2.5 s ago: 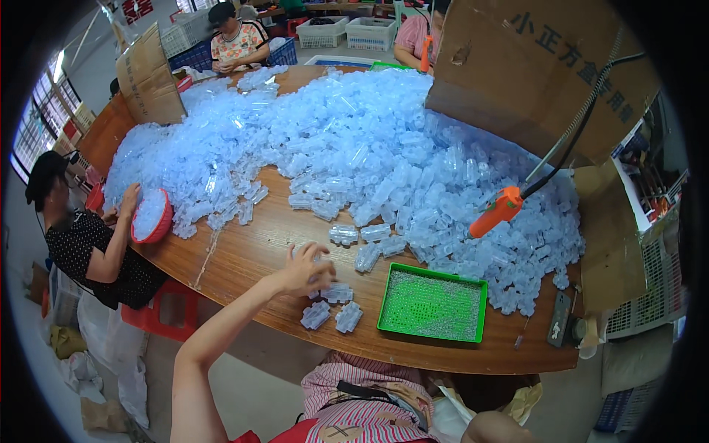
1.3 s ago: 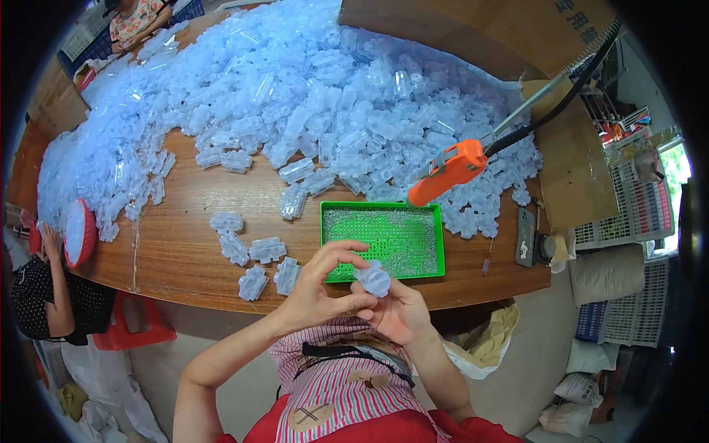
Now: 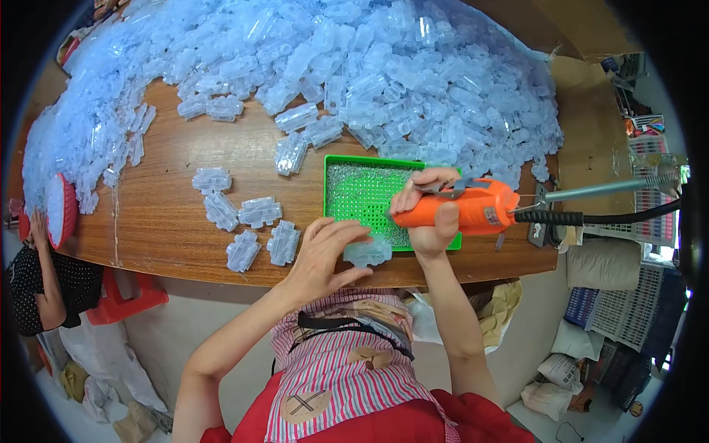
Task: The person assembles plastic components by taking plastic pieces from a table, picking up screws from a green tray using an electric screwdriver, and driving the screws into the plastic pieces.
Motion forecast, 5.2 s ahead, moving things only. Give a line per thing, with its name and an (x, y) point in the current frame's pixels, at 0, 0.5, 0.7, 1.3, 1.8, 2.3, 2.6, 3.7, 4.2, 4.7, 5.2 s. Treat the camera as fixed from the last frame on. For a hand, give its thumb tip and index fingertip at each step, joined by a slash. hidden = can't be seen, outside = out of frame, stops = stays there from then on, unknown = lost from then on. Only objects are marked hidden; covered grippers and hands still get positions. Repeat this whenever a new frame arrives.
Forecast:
orange electric screwdriver: (460, 207) (447, 212) (446, 211) (500, 287) (468, 313) (451, 329) (485, 284) (477, 242) (459, 221) (453, 218) (496, 277)
clear plastic piece: (367, 251) (365, 250) (363, 252) (366, 260) (365, 260) (364, 258) (361, 261) (236, 187) stops
clear plastic piece: (291, 153) (291, 153) (291, 153) (291, 153) (291, 153) (291, 153) (291, 153) (321, 238) (346, 279) (361, 281) (367, 259)
left hand: (366, 272)/(365, 227) (365, 269)/(351, 220) (363, 275)/(348, 228) (369, 276)/(356, 236) (370, 277)/(354, 237) (369, 277)/(356, 236) (365, 276)/(359, 236) (325, 253)/(327, 213) (352, 311)/(362, 275) (347, 292)/(356, 257) (359, 274)/(364, 244)
right hand: (453, 209)/(419, 178) (434, 214)/(399, 181) (428, 214)/(401, 182) (494, 325)/(452, 251) (445, 357)/(411, 275) (401, 362)/(386, 284) (488, 327)/(435, 252) (477, 252)/(440, 205) (449, 225)/(418, 189) (443, 223)/(412, 190) (494, 306)/(456, 239)

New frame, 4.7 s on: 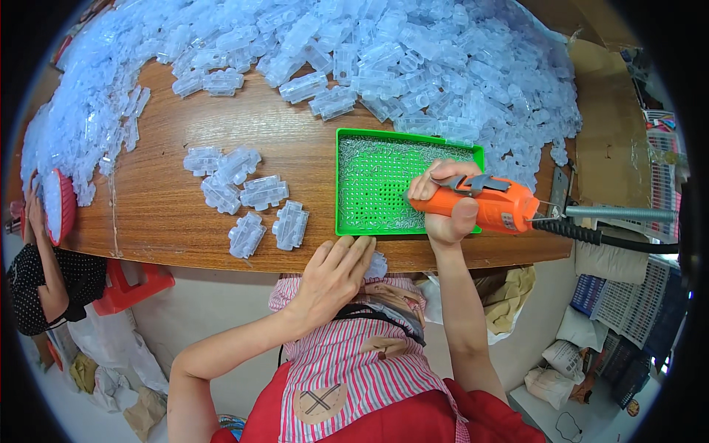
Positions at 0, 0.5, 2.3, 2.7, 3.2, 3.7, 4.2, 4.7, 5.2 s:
orange electric screwdriver: (476, 200) (520, 272) (526, 247) (525, 245) (522, 231) (503, 215) (475, 192) (475, 196) (473, 198)
clear plastic piece: (376, 266) (382, 244) (285, 177) stops
clear plastic piece: (304, 87) (304, 87) (304, 87) (309, 88) (351, 177) (375, 240) (385, 236) (386, 246) (386, 245)
left hand: (361, 277)/(371, 239) (374, 259)/(381, 227) (299, 189)/(297, 142) (299, 106)/(300, 72) (324, 167)/(339, 162) (353, 255)/(372, 226) (363, 253)/(389, 223) (377, 258)/(381, 219) (378, 266)/(376, 216)
right hand: (473, 209)/(436, 168) (528, 308)/(490, 228) (537, 262)/(494, 200) (527, 263)/(491, 198) (526, 246)/(489, 186) (498, 227)/(462, 172) (468, 199)/(435, 160) (471, 206)/(435, 163) (467, 210)/(432, 167)

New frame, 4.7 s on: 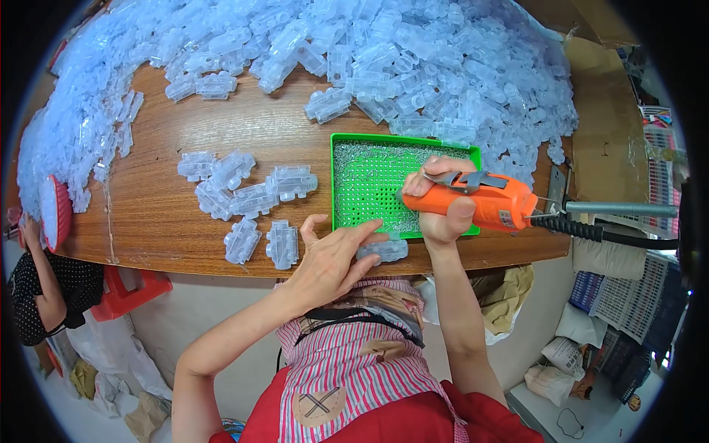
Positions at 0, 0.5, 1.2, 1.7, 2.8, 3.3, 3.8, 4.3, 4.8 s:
orange electric screwdriver: (473, 198) (471, 200) (484, 311) (466, 322) (532, 261) (501, 202) (472, 181) (467, 188) (503, 322)
clear plastic piece: (383, 249) (383, 248) (386, 247) (386, 245) (302, 184) stops
clear plastic piece: (328, 104) (328, 104) (328, 104) (328, 104) (331, 105) (346, 211) (352, 267) (347, 262) (380, 247)
left hand: (374, 261)/(378, 222) (376, 269)/(373, 219) (379, 267)/(370, 221) (381, 268)/(375, 226) (314, 130)/(315, 100) (322, 202)/(328, 173) (338, 267)/(343, 259) (344, 284)/(330, 249) (370, 267)/(368, 227)
right hand: (469, 208)/(433, 165) (466, 212)/(429, 169) (479, 362)/(439, 267) (441, 363)/(412, 275) (538, 284)/(495, 213) (495, 217)/(458, 166) (467, 190)/(426, 151) (464, 202)/(425, 157) (503, 381)/(464, 286)

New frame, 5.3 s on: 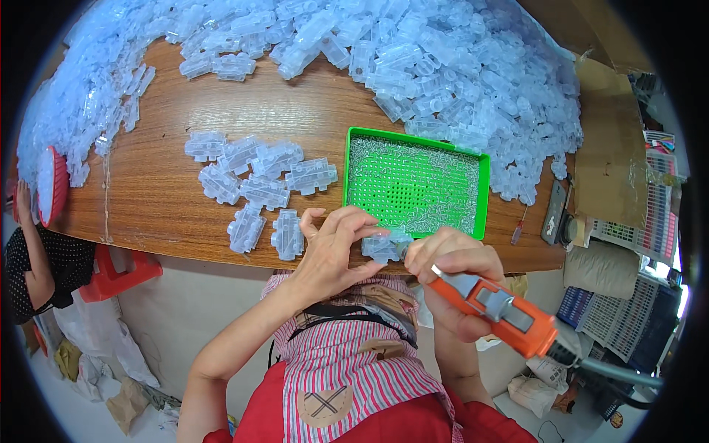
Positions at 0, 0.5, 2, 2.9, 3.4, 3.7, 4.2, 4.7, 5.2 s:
orange electric screwdriver: (493, 306) (475, 317) (534, 245) (488, 190) (520, 296) (499, 302) (473, 319) (544, 272) (536, 250)
clear plastic piece: (387, 245) (388, 244) (286, 189) stops
clear plastic piece: (394, 104) (394, 104) (390, 103) (388, 248) (389, 247) (390, 246) (391, 246) (361, 223) (240, 148)
left hand: (376, 264)/(376, 222) (380, 263)/(383, 229) (381, 127)/(388, 86) (380, 263)/(380, 213) (383, 264)/(379, 219) (384, 261)/(379, 220) (385, 264)/(385, 227) (354, 241)/(343, 192) (251, 161)/(240, 124)
right hand: (474, 358)/(442, 264) (447, 358)/(425, 267) (535, 264)/(497, 202) (491, 202)/(447, 156) (527, 343)/(490, 259) (493, 361)/(456, 264) (448, 369)/(426, 272) (568, 314)/(523, 230) (546, 273)/(506, 210)

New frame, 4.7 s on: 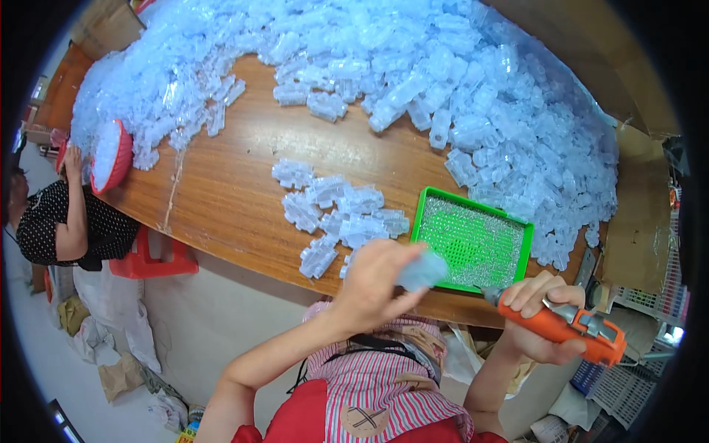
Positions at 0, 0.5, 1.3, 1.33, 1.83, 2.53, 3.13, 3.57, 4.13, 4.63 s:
orange electric screwdriver: (563, 324) (542, 307) (525, 268) (522, 266) (525, 255) (539, 268) (538, 373) (527, 370) (509, 382) (524, 230)
clear plastic piece: (422, 270) (326, 185) (312, 202) stops
clear plastic piece: hidden hidden (425, 313) (422, 313) (418, 300) (421, 306) (443, 292) (440, 291) (439, 291) (450, 301)
left hand: (413, 285)/(415, 243) (337, 199)/(332, 164) (411, 316)/(425, 287) (410, 328)/(426, 299) (407, 315)/(413, 285) (407, 328)/(409, 287) (424, 309)/(439, 263) (426, 310)/(437, 267) (427, 310)/(439, 274) (421, 308)/(442, 288)
right hand: (577, 358)/(551, 290) (564, 326)/(541, 274) (547, 278)/(520, 230) (541, 270)/(515, 224) (534, 259)/(502, 218) (550, 281)/(519, 224) (532, 404)/(518, 325) (507, 400)/(495, 320) (472, 398)/(476, 322) (531, 236)/(533, 218)

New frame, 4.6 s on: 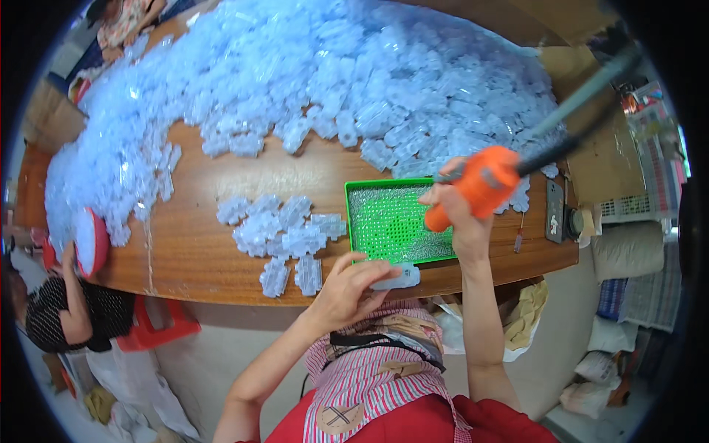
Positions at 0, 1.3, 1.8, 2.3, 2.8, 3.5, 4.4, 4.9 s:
orange electric screwdriver: (474, 188) (338, 72) stops
clear plastic piece: (395, 276) (225, 254) (230, 267) stops
white sack with brown paper lining: (507, 317) (507, 317) (507, 317) (483, 313) (481, 346) (513, 352) (515, 320) (518, 331)
left hand: (382, 293)/(387, 267) (232, 257)/(218, 250) (324, 333)/(319, 320) (266, 337)/(272, 337) (458, 329)/(439, 294) (484, 322)/(499, 293) (468, 305)/(465, 284) (282, 337)/(293, 342)
right hand: (443, 188)/(447, 171) (490, 282)/(489, 274) (413, 333)/(412, 329) (440, 359)/(440, 349) (435, 408)/(435, 407) (546, 381)/(563, 366) (525, 320)/(538, 312) (409, 295)/(400, 296)

